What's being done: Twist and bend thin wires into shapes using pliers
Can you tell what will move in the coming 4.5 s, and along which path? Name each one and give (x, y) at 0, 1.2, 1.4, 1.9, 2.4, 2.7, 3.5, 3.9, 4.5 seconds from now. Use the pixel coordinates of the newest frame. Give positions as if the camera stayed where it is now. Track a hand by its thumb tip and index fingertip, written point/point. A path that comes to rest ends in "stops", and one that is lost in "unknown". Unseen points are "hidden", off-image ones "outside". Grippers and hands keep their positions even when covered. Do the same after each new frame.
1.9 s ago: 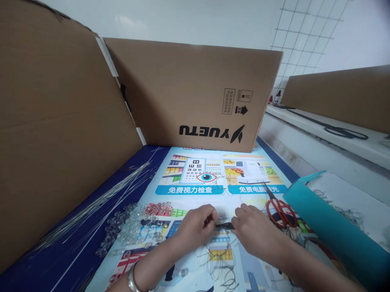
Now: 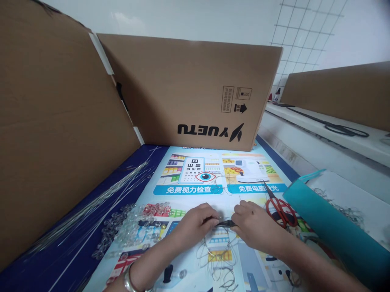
yellow-handled pliers: (231, 223) (232, 225) (232, 225) (230, 226) (238, 221) (242, 210) stops
left hand: (216, 220)/(220, 225) (213, 221)/(212, 227) (214, 221)/(212, 226) (214, 221)/(212, 228) (214, 221)/(211, 227) (213, 222)/(211, 228) (215, 223)/(217, 230) (213, 228)/(217, 234) (216, 227)/(226, 226)
right hand: (234, 228)/(238, 227) (235, 229)/(239, 227) (234, 230)/(239, 228) (232, 232)/(237, 229) (239, 226)/(245, 224) (242, 214)/(245, 209) (235, 247)/(234, 249) (238, 238)/(232, 242) (236, 243)/(230, 241)

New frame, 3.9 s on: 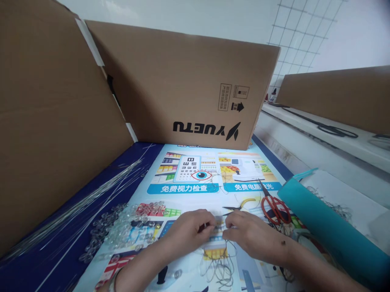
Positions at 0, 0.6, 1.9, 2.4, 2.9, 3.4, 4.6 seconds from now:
left hand: (209, 227)/(213, 232) (213, 225)/(222, 225) (212, 223)/(219, 224) (212, 225)/(215, 229) (213, 226)/(210, 232) stops

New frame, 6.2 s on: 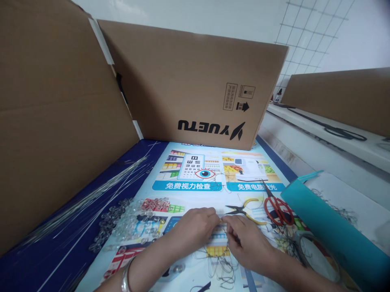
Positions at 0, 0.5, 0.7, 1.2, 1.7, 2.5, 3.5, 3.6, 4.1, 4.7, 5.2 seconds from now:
right hand: (233, 234)/(223, 224) (228, 225)/(225, 230) (228, 224)/(225, 232) (227, 234)/(225, 222) (230, 234)/(224, 225) (231, 234)/(224, 229) (231, 233)/(224, 225) (230, 234)/(223, 225) (228, 235)/(226, 232) (236, 222)/(231, 209) (251, 218)/(245, 208)

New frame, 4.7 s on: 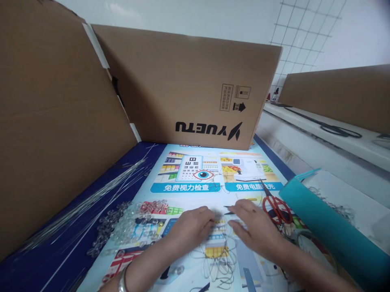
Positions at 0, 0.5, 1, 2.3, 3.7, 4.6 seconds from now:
yellow-handled pliers: (233, 209) (240, 212) (240, 214) (232, 225) (235, 226) (235, 227)
right hand: (234, 222)/(229, 210) (249, 218)/(244, 208) (245, 218)/(244, 218) (239, 230)/(238, 227) (240, 230)/(241, 230) (240, 231)/(240, 230)

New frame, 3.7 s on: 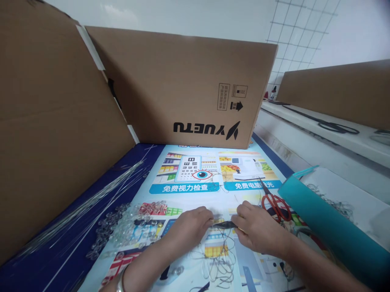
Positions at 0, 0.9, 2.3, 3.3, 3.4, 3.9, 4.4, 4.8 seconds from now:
left hand: (212, 220)/(213, 224) (211, 221)/(213, 225) (212, 220)/(211, 225) (208, 221)/(206, 227) (208, 221)/(206, 225) (209, 223)/(210, 227) stops

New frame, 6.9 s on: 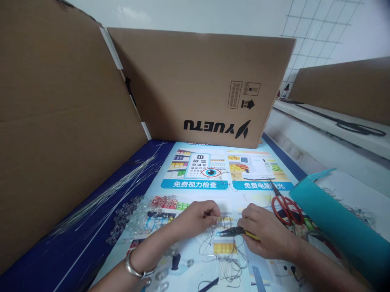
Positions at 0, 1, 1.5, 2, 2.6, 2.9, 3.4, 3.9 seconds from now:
yellow-handled pliers: (238, 230) (238, 232) (238, 232) (240, 225) (240, 224) (244, 219) (244, 219) (254, 256)
bunch of looped thin wires: (221, 240) (223, 242) (223, 241) (224, 240) (224, 239) (222, 233) (221, 233) (221, 226)
left hand: (217, 220)/(217, 221) (222, 229)/(223, 226) (218, 223)/(219, 225) (219, 223)/(220, 226) (216, 222)/(219, 225) (213, 216)/(216, 219) (210, 215)/(215, 219) (204, 212)/(206, 217)
right hand: (246, 234)/(243, 232) (245, 234)/(245, 236) (247, 236)/(246, 236) (248, 229)/(246, 229) (247, 228)/(245, 227) (251, 224)/(247, 221) (251, 223)/(247, 221) (263, 259)/(264, 259)

